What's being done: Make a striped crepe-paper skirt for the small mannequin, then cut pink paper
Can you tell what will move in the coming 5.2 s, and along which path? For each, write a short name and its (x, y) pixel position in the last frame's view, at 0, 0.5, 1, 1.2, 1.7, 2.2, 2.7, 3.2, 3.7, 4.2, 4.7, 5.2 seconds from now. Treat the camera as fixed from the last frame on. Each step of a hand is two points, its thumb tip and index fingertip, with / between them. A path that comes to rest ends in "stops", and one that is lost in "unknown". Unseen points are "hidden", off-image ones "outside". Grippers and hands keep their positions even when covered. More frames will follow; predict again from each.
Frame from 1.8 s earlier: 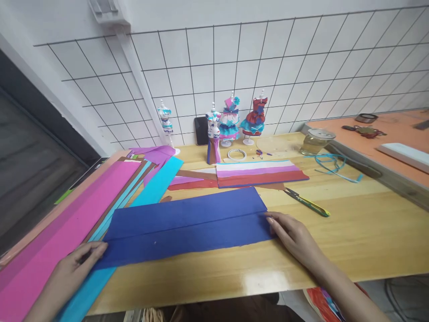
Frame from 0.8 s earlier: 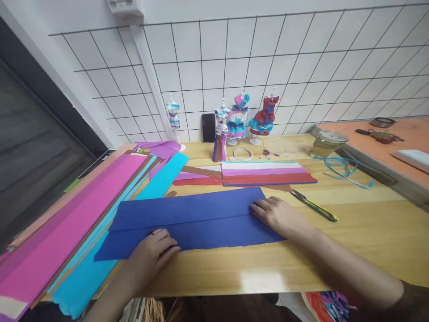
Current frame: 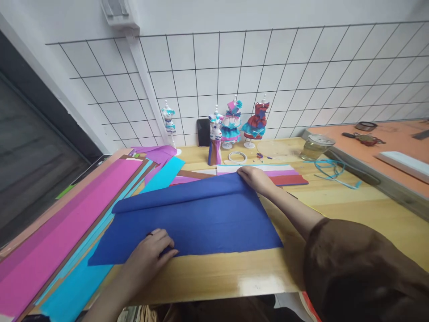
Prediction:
dark blue crepe paper sheet: (188, 218) (187, 216) (187, 217) (188, 216) (186, 208) (187, 205) (192, 205) stops
left hand: (176, 250)/(173, 251) (176, 254)/(185, 233) (162, 268)/(169, 242) (149, 263)/(164, 245) (152, 238)/(164, 231) (161, 222)/(163, 221) (141, 235)/(142, 227) (119, 228)/(120, 229) (124, 224)/(125, 222) (126, 226)/(126, 225) (128, 226)/(126, 223) (128, 223)/(121, 209)
right hand: (240, 173)/(238, 177) (235, 220)/(229, 209) (270, 233)/(256, 222) (271, 225)/(260, 217) (268, 221)/(260, 213) (266, 219)/(258, 210) (266, 211)/(260, 216) (266, 214)/(269, 221) (267, 213)/(267, 214) (268, 214)/(265, 213) (269, 214)/(267, 211) (268, 213)/(270, 202)

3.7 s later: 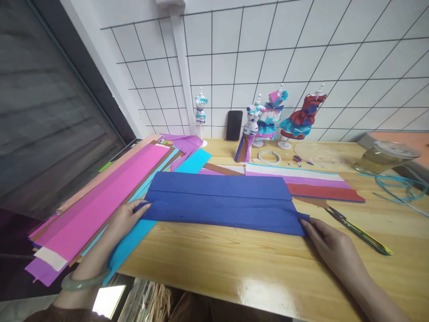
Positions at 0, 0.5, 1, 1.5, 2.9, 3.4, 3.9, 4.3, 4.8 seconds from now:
left hand: (151, 205)/(152, 203) (153, 207)/(153, 205) (154, 207)/(152, 203) (154, 204)/(149, 190) unknown
right hand: (303, 226)/(301, 227) (304, 227)/(299, 225) (305, 227)/(302, 224) (304, 226)/(307, 213) (304, 227)/(306, 215) (308, 226)/(308, 215) (307, 226)/(305, 214) (307, 227)/(304, 215) (305, 232)/(306, 221)

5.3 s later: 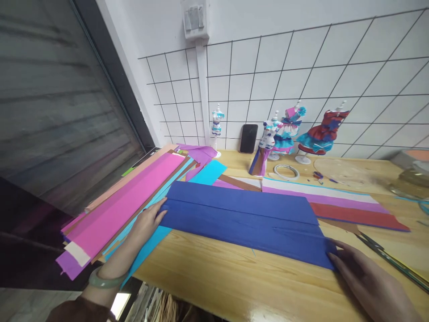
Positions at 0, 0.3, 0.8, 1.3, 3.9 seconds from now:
left hand: (167, 211)/(167, 198) (167, 210)/(166, 197) (168, 209)/(165, 197) (166, 210)/(166, 197) (234, 301)/(227, 271)
right hand: (331, 259)/(329, 246) (331, 256)/(327, 243) (333, 259)/(319, 242) (332, 267)/(313, 250) (334, 268)/(315, 250)

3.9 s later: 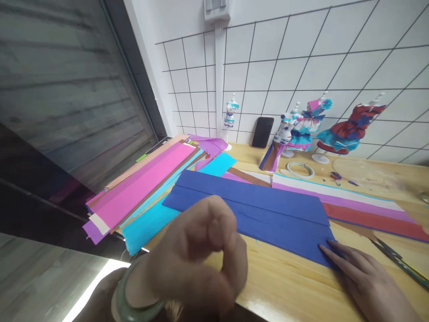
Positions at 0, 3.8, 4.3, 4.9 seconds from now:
dark blue crepe paper sheet: (241, 207) (241, 207) (240, 201) (248, 197)
left hand: (240, 271)/(234, 247) (204, 256)/(210, 250) (210, 232)/(217, 227) (209, 226)/(215, 219)
right hand: (341, 269)/(322, 249) (318, 269)/(313, 248) (330, 262)/(316, 247) (342, 247)/(324, 239)

